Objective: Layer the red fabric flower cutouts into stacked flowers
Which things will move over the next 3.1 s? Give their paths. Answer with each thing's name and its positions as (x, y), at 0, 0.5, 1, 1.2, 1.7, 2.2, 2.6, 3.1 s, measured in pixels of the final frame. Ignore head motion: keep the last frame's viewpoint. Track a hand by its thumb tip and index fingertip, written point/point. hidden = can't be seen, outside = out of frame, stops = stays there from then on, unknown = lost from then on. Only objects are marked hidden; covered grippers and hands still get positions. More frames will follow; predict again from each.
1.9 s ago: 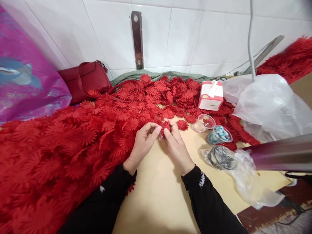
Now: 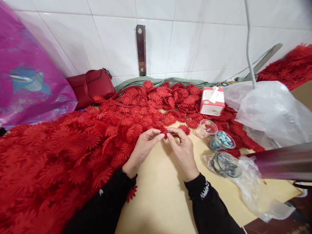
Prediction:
red fabric flower cutout: (164, 133) (165, 133) (164, 134) (164, 134) (167, 134) (164, 133) (176, 162) (176, 162)
red fabric flower cutout: (165, 132) (166, 133) (165, 133) (165, 132) (172, 134) (178, 132) (180, 131) (160, 132)
left hand: (164, 135)/(164, 135) (166, 136)/(164, 136) (163, 134)/(161, 136) (163, 134)/(161, 136) (167, 136)/(163, 139) (161, 134)/(155, 130) (164, 142)/(171, 142) (164, 133)/(157, 137)
right hand: (168, 135)/(167, 131) (169, 135)/(167, 136) (172, 132)/(171, 135) (169, 134)/(169, 133) (176, 131)/(176, 133) (186, 129)/(187, 132) (185, 129)/(185, 132) (175, 131)/(174, 133)

